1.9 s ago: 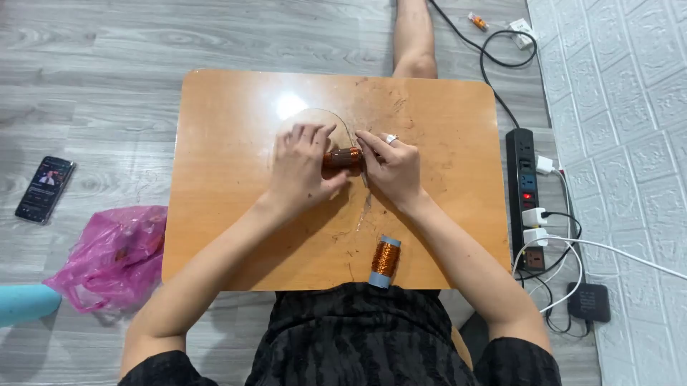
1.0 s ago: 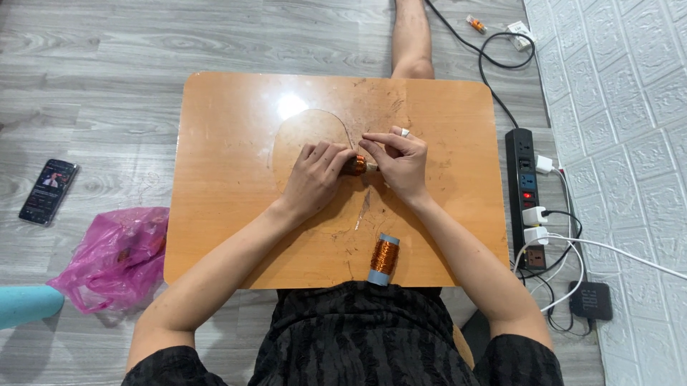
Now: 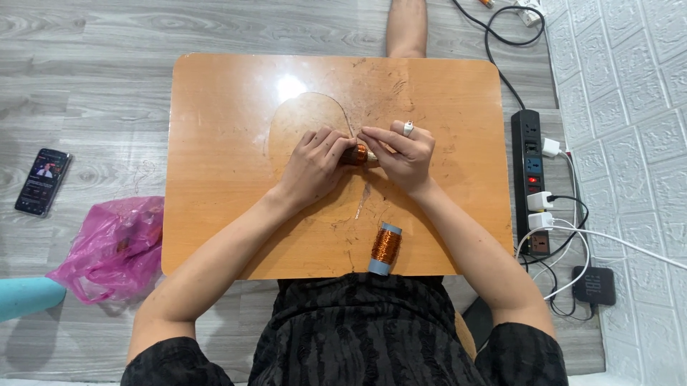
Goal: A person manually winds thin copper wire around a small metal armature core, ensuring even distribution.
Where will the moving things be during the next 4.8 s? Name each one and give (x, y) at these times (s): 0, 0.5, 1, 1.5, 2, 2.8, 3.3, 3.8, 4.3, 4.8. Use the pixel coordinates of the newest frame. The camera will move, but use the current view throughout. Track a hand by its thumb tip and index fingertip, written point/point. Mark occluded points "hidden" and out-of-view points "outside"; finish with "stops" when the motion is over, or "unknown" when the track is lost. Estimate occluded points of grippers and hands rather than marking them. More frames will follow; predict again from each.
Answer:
copper-wound metal armature: (352, 153) (353, 155) (352, 153) (353, 155) (354, 156) (322, 117) (329, 129) (331, 132) (333, 142) (336, 155)
left hand: (356, 163)/(352, 141) (353, 163)/(354, 141) (353, 158)/(352, 139) (348, 149)/(355, 142) (346, 148)/(360, 141) (318, 122)/(325, 114) (327, 125)/(333, 130) (335, 127)/(331, 141) (339, 141)/(335, 152) (350, 168)/(345, 156)
right hand: (363, 130)/(365, 131) (366, 123)/(370, 121) (370, 120)/(372, 118) (364, 124)/(368, 120) (361, 129)/(363, 121) (348, 146)/(348, 140) (353, 144)/(354, 145) (352, 149)/(353, 152) (354, 149)/(353, 150) (360, 142)/(362, 144)

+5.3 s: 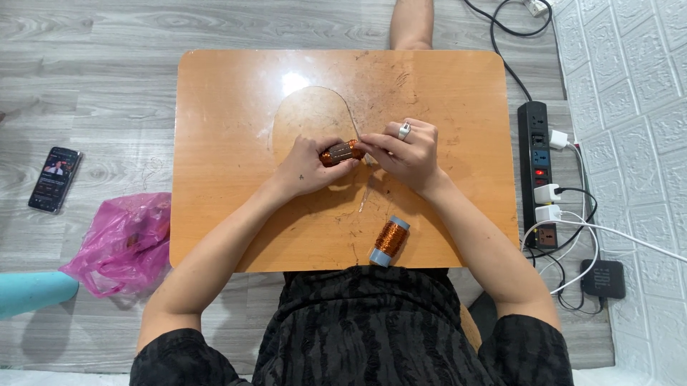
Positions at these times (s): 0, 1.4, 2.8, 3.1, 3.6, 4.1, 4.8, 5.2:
copper-wound metal armature: (340, 153) (348, 151) (322, 124) (327, 128) stops
left hand: (354, 164)/(349, 155) (337, 148)/(354, 135) (341, 130)/(322, 110) (342, 136)/(329, 116) stops
right hand: (360, 139)/(364, 140) (360, 126)/(364, 126) (349, 145)/(341, 142) (334, 196)/(343, 151) (352, 154)/(351, 154) (352, 164)/(348, 157) (343, 164)/(346, 157) (339, 167)/(345, 158)

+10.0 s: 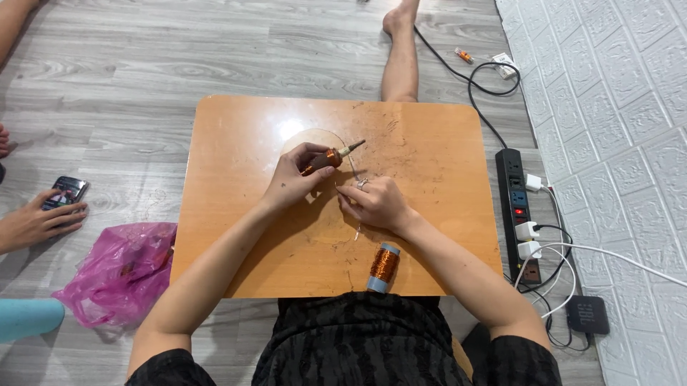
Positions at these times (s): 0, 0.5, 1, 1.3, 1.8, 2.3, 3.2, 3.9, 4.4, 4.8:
copper-wound metal armature: (324, 161) (331, 171) (333, 175) (325, 164) (334, 176) (335, 180) (335, 180) (334, 175) (331, 172) (333, 180)
left hand: (337, 174)/(331, 151) (340, 182)/(343, 159) (343, 187)/(343, 165) (333, 175)/(334, 155) (342, 188)/(345, 171) (343, 191)/(347, 175) (344, 188)/(344, 173) (343, 182)/(343, 169) (341, 175)/(343, 164) (339, 191)/(347, 170)
right hand: (345, 194)/(346, 193) (354, 182)/(351, 181) (359, 177)/(353, 175) (359, 179)/(355, 178) (360, 187)/(352, 179) stops

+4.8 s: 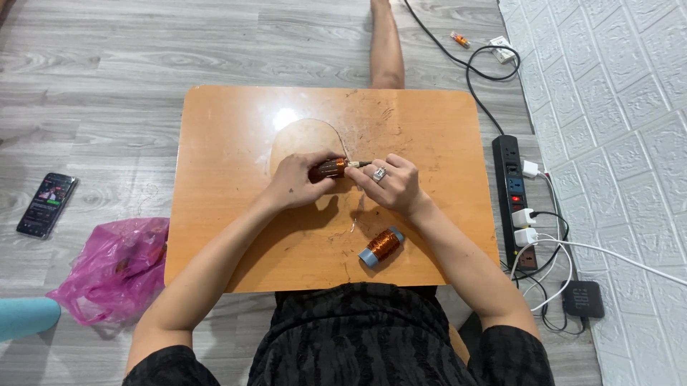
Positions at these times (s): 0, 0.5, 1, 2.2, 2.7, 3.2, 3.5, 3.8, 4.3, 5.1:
copper-wound metal armature: (328, 169) (333, 173) (335, 176) (340, 177) (346, 183) (346, 183) (347, 183) (346, 181) (349, 187) (346, 181)
left hand: (334, 181)/(342, 159) (344, 185)/(345, 162) (344, 187)/(345, 165) (336, 187)/(347, 152) (344, 178)/(358, 183) (346, 183)/(355, 188) (346, 183)/(355, 188) (345, 181)/(358, 184) (345, 183)/(358, 182) (341, 184)/(352, 173)
right hand: (356, 175)/(350, 168) (359, 170)/(352, 166) (359, 169)/(349, 165) (348, 161)/(352, 161) (353, 181)/(351, 177) (353, 185)/(354, 178) (352, 185)/(354, 178) (354, 181)/(355, 176) (357, 176)/(361, 171) (355, 160)/(363, 160)

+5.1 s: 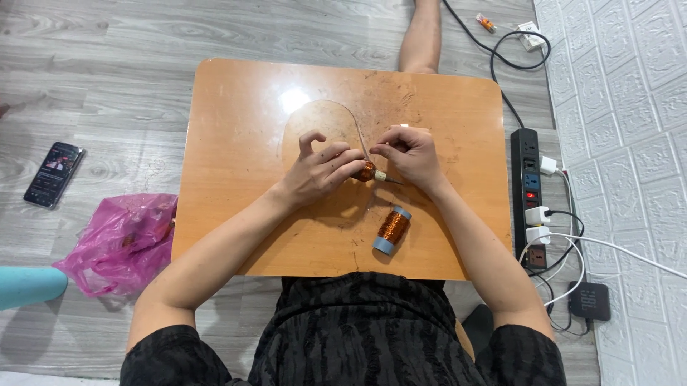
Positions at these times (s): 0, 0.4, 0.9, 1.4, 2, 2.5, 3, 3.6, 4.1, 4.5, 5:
copper-wound metal armature: (359, 169) (361, 170) (361, 170) (361, 170) (345, 136) (346, 135) (356, 152) (358, 154) (356, 153) (356, 152) (360, 161)
left hand: (353, 172)/(365, 161) (355, 165)/(366, 161) (358, 162)/(367, 162) (356, 167)/(367, 161) (359, 148)/(346, 124) (358, 139)/(353, 125) (361, 165)/(361, 141) (360, 167)/(358, 146) (355, 161)/(362, 139) (361, 164)/(362, 137) (360, 164)/(367, 150)
right hand: (368, 148)/(376, 148) (371, 144)/(380, 145) (373, 142)/(381, 145) (365, 148)/(373, 150) (365, 150)/(362, 150) (362, 152)/(361, 151) (368, 146)/(360, 145) (365, 142)/(374, 142) (366, 145)/(377, 150) (367, 140)/(375, 143) (371, 138)/(377, 134)

